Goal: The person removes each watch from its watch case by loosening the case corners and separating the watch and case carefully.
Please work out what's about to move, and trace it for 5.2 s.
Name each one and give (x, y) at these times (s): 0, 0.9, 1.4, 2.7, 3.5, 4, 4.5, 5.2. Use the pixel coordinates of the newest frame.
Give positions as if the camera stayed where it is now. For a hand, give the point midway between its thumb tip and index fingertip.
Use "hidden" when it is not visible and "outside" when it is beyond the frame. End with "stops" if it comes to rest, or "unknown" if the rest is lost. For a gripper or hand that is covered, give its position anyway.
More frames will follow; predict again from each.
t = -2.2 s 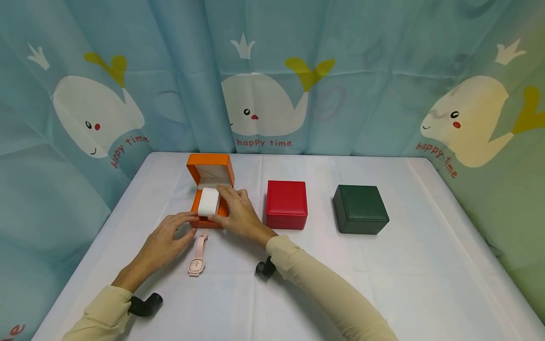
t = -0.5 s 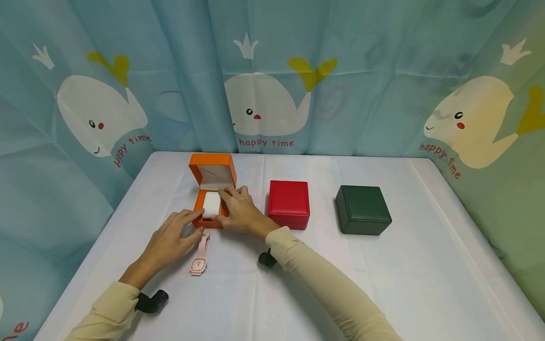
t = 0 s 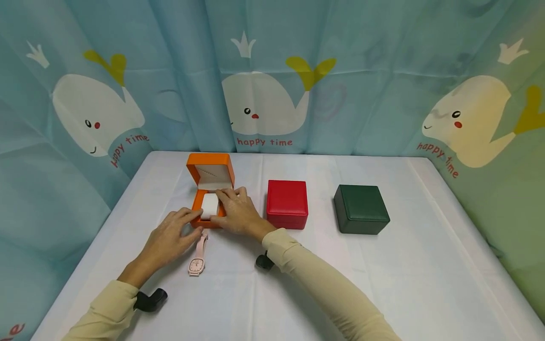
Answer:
left hand: (200, 222) (201, 222) (199, 223) (194, 222) (192, 216) (189, 210) stops
right hand: (211, 204) (214, 204) (214, 193) (218, 163) (215, 168) (216, 171) (214, 178) (214, 177)

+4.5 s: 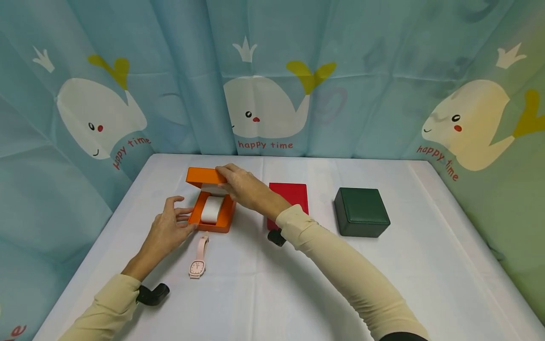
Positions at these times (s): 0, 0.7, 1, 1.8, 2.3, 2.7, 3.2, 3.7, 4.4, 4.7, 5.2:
right hand: (215, 180) (215, 179) (215, 182) (216, 185) (215, 191) (216, 195) (216, 204) (216, 210) (217, 217) stops

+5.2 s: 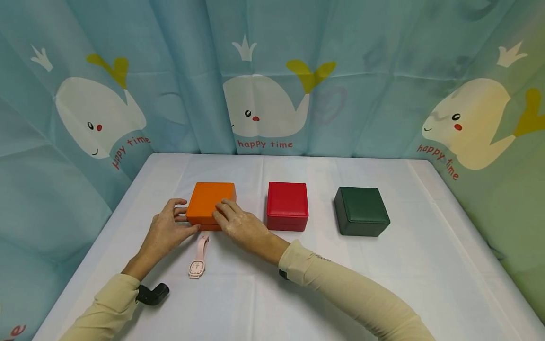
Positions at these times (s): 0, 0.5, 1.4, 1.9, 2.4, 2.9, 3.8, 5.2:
left hand: (191, 215) (191, 216) (203, 222) (217, 226) (237, 225) (260, 223) (275, 218) (272, 217)
right hand: (217, 218) (218, 220) (256, 215) (282, 211) (298, 205) (300, 202) (295, 202) (293, 200)

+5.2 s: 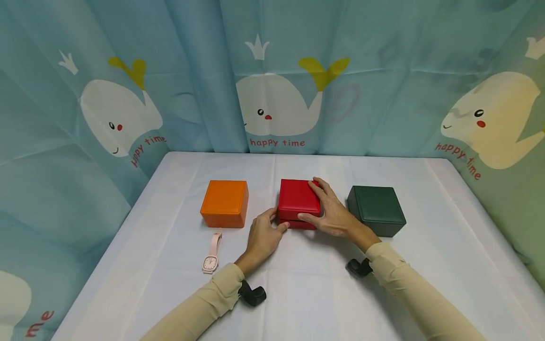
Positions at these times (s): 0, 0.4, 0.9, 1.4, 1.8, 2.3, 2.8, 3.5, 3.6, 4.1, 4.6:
red watch box: (299, 204) (298, 204) (298, 202) (299, 201) (299, 198) (299, 194) stops
right hand: (305, 199) (304, 196) (304, 189) (305, 181) (306, 176) (306, 165) (306, 165) (312, 159) (312, 157) (314, 176) (301, 199)

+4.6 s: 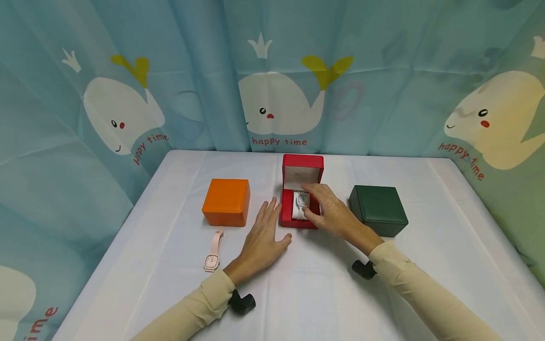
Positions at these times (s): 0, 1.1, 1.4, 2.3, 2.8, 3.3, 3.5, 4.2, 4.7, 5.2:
white wristwatch: (302, 202) (302, 203) (302, 203) (301, 203) (303, 203) (307, 203) (309, 205) (305, 224) (302, 230) (299, 231)
white watch cushion: (297, 207) (297, 206) (297, 207) (298, 205) (299, 202) (302, 202) (303, 205) (300, 226) (297, 234) (296, 236)
left hand: (285, 219) (290, 226) (289, 225) (289, 225) (289, 224) (288, 224) (287, 221) (285, 221) (292, 232) (292, 235)
right hand: (303, 199) (299, 204) (298, 205) (299, 206) (300, 204) (305, 204) (306, 207) (302, 227) (300, 232) (297, 237)

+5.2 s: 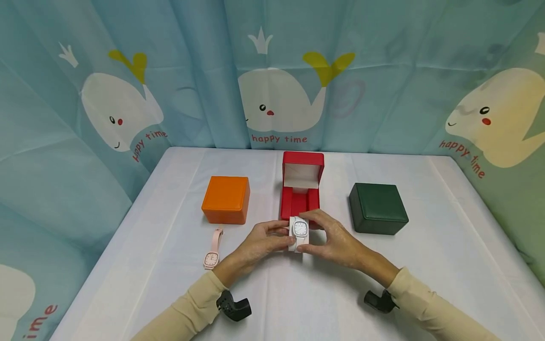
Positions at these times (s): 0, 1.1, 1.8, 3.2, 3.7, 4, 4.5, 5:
white watch cushion: (296, 234) (295, 240) (291, 242) (291, 242) (289, 242) (288, 241) (289, 240) (290, 237)

